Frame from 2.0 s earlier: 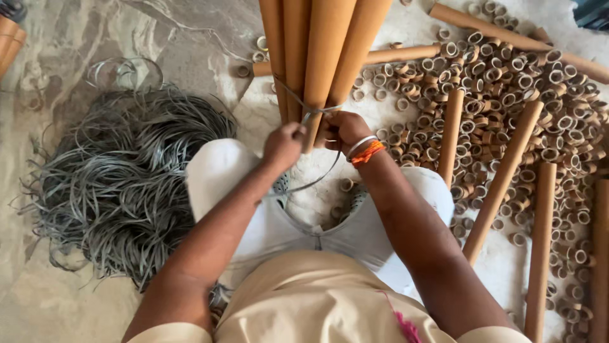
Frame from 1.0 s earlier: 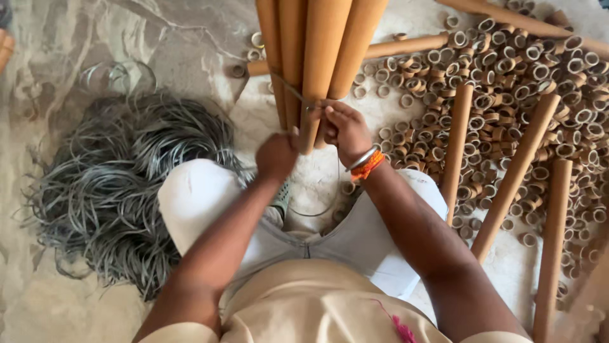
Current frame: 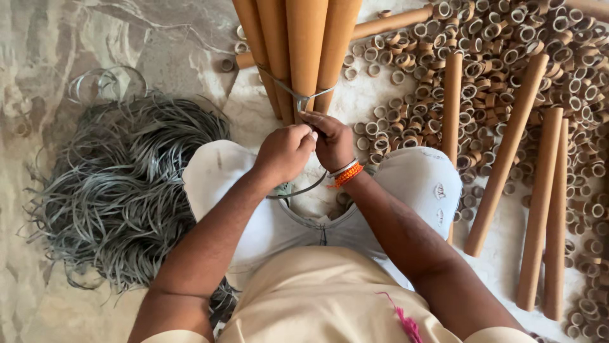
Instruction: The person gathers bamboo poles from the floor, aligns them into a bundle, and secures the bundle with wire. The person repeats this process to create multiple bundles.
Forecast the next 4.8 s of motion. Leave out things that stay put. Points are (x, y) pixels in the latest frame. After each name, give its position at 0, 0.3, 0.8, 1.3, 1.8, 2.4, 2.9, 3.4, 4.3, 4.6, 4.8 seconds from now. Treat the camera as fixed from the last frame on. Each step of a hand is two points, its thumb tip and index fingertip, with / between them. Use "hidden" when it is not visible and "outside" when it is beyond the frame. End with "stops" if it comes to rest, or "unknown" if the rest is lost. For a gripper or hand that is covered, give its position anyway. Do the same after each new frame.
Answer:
bundle of brown tubes: (299, 48) (299, 48) (299, 48) (299, 48) (299, 48) (287, 23) outside (304, 28) stops
grey binding strap: (301, 101) (314, 101) (313, 98) (314, 102) (304, 101) (318, 101) (293, 107) (325, 117) (309, 110) (321, 108) (328, 102)
left hand: (315, 135)/(306, 143) (283, 99)/(302, 109) (302, 117)/(314, 99) (305, 127)/(318, 103) (286, 139)/(272, 136) (263, 113)/(265, 121) (222, 79)/(232, 72) (253, 115)/(260, 125) (302, 142)/(293, 149) (266, 101)/(298, 118) (291, 108)/(306, 106)
right hand: (310, 129)/(304, 115) (311, 121)/(308, 118) (322, 108)/(317, 112) (314, 113)/(312, 113) (304, 136)/(307, 132) (320, 109)/(315, 111) (281, 122)/(283, 126) (320, 124)/(320, 125) (298, 133)/(290, 118) (312, 123)/(306, 112) (316, 114)/(314, 109)

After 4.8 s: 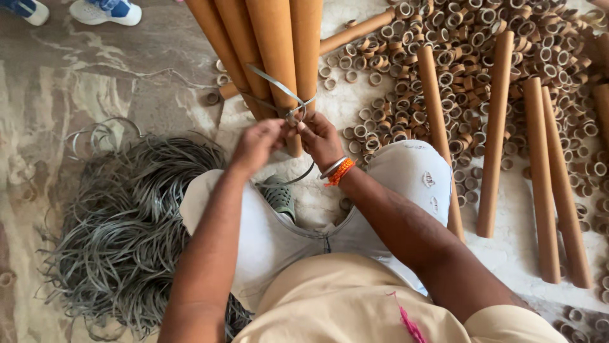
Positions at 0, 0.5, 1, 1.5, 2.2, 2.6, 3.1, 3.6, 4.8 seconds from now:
bundle of brown tubes: (269, 55) (269, 55) (257, 57) (247, 58) (245, 44) (245, 44) (250, 20) outside (275, 32)
grey binding strap: (293, 111) (288, 112) (282, 117) (267, 118) (271, 106) (277, 111) stops
left hand: (273, 124)/(288, 119) (283, 140)/(293, 111) (272, 150)/(264, 151) (249, 134)/(232, 150) (216, 117)/(209, 129) (230, 119)/(212, 113) unknown
right hand: (300, 124)/(297, 121) (296, 121)/(296, 123) (281, 149)/(279, 144) (267, 161)/(275, 150) (302, 116)/(307, 114) (311, 110)/(313, 98) unknown

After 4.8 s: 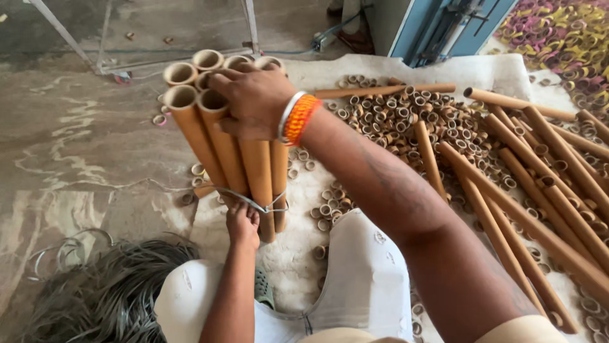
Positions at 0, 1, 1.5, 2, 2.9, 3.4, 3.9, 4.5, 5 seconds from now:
bundle of brown tubes: (238, 143) (327, 202) outside hidden hidden hidden hidden hidden hidden
grey binding strap: (262, 209) (272, 207) outside hidden hidden hidden hidden hidden hidden
long brown tube: (523, 221) (523, 221) (523, 221) (523, 221) (523, 221) (523, 221) (437, 284) (407, 185) (527, 204)
left hand: (242, 198)/(241, 199) (312, 202)/(286, 202) (128, 315)/(87, 342) unknown
right hand: (221, 123)/(214, 79) (472, 193)/(470, 163) unknown

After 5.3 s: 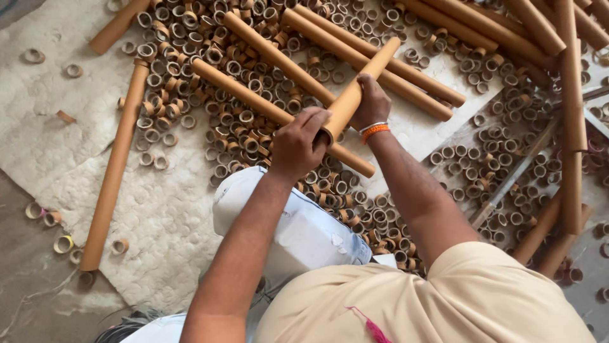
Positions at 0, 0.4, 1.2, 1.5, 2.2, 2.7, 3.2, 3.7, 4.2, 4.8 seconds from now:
long brown tube: (360, 88) (297, 156) (214, 195) (312, 117) (384, 67) (465, 5) (452, 69) (502, 27) (487, 73) (71, 310)
long brown tube: (290, 69) (293, 97) (280, 106) stops
long brown tube: (362, 62) (336, 116) (333, 132) stops
long brown tube: (390, 63) (354, 117) (356, 130) stops
long brown tube: hidden hidden hidden hidden hidden hidden (451, 26) (452, 24) (390, 91) (355, 135)
left hand: (322, 129)/(326, 110) (194, 180)/(211, 157) (171, 243)/(156, 224) (276, 196)/(255, 181) (365, 122)/(368, 98) (351, 177)/(349, 146) (339, 171)/(336, 149) (335, 181)/(331, 160) (326, 187)/(320, 168) (114, 228)/(133, 215)
right hand: (347, 93)/(357, 78) (273, 149)/(286, 129) (230, 163)/(224, 138) (296, 123)/(297, 105) (361, 81)/(370, 66) (439, 23)/(465, 11) (429, 80)/(458, 61) (448, 39)/(475, 14) (436, 89)/(460, 69) (151, 265)/(119, 277)

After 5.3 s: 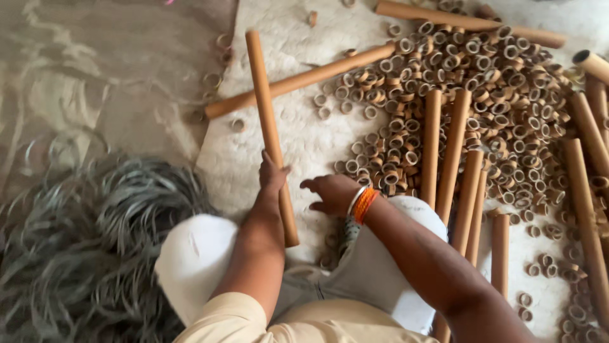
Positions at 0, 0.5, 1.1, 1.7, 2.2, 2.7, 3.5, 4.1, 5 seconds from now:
long brown tube: (271, 138) (274, 137) (285, 130) (283, 137) (282, 130) (288, 116) (289, 116) (292, 120) (315, 129)
long brown tube: (429, 181) (429, 181) (412, 179) (405, 179) (395, 67) (305, 101) (303, 125) (302, 123) (301, 115)
long brown tube: (449, 176) (449, 176) (449, 176) (449, 176) (449, 176) (449, 176) (449, 176) (449, 176) (463, 172)
left hand: (290, 170)/(262, 152) (285, 181)/(268, 175) (292, 192)/(275, 166) (302, 191)/(288, 170) (306, 189)/(292, 173) (305, 195)/(294, 185) (303, 183)/(290, 178) (302, 183)/(287, 172) (315, 209)/(306, 193)
right hand: (310, 211)/(299, 187) (367, 175)/(361, 153) (402, 248)/(416, 249) (386, 242)/(393, 245) (407, 139)/(415, 141) (315, 176)/(329, 169) (310, 191)/(315, 183) (314, 175)/(318, 171) (436, 263)/(454, 263)

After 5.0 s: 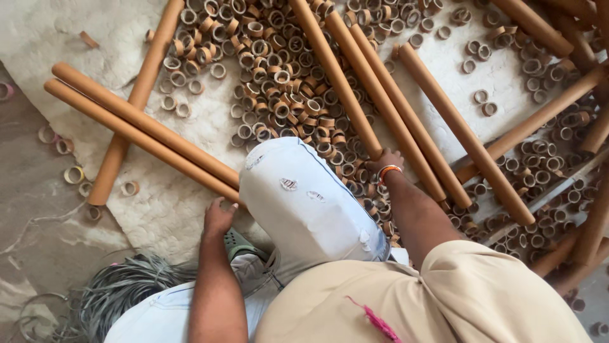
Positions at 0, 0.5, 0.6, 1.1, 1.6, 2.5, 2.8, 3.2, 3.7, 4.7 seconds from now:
long brown tube: (143, 141) (143, 141) (143, 141) (143, 169) (168, 144) stops
long brown tube: (333, 71) (309, 81) (302, 75) (176, 34) (141, 174) (167, 159) (159, 155) stops
long brown tube: (386, 107) (386, 107) (386, 107) (386, 107) (386, 107) (386, 107) (386, 108) (389, 127) (366, 139) (148, 19)
left hand: (238, 206)/(223, 199) (239, 201)/(226, 192) (238, 200)/(226, 192) (205, 185)/(201, 183) (192, 195)/(182, 196) (216, 200)/(193, 198) (226, 195)/(221, 193) (230, 199)/(222, 198) (230, 195)/(220, 191) (185, 173)/(185, 173)
right hand: (367, 168)/(384, 153) (330, 160)/(341, 155) (324, 150)/(333, 147) (169, 87)/(171, 65) (213, 221)/(216, 220) (234, 119)/(227, 101) (368, 124)/(379, 114) (388, 149)/(410, 134) (369, 161)/(384, 151) (122, 61)/(132, 46)

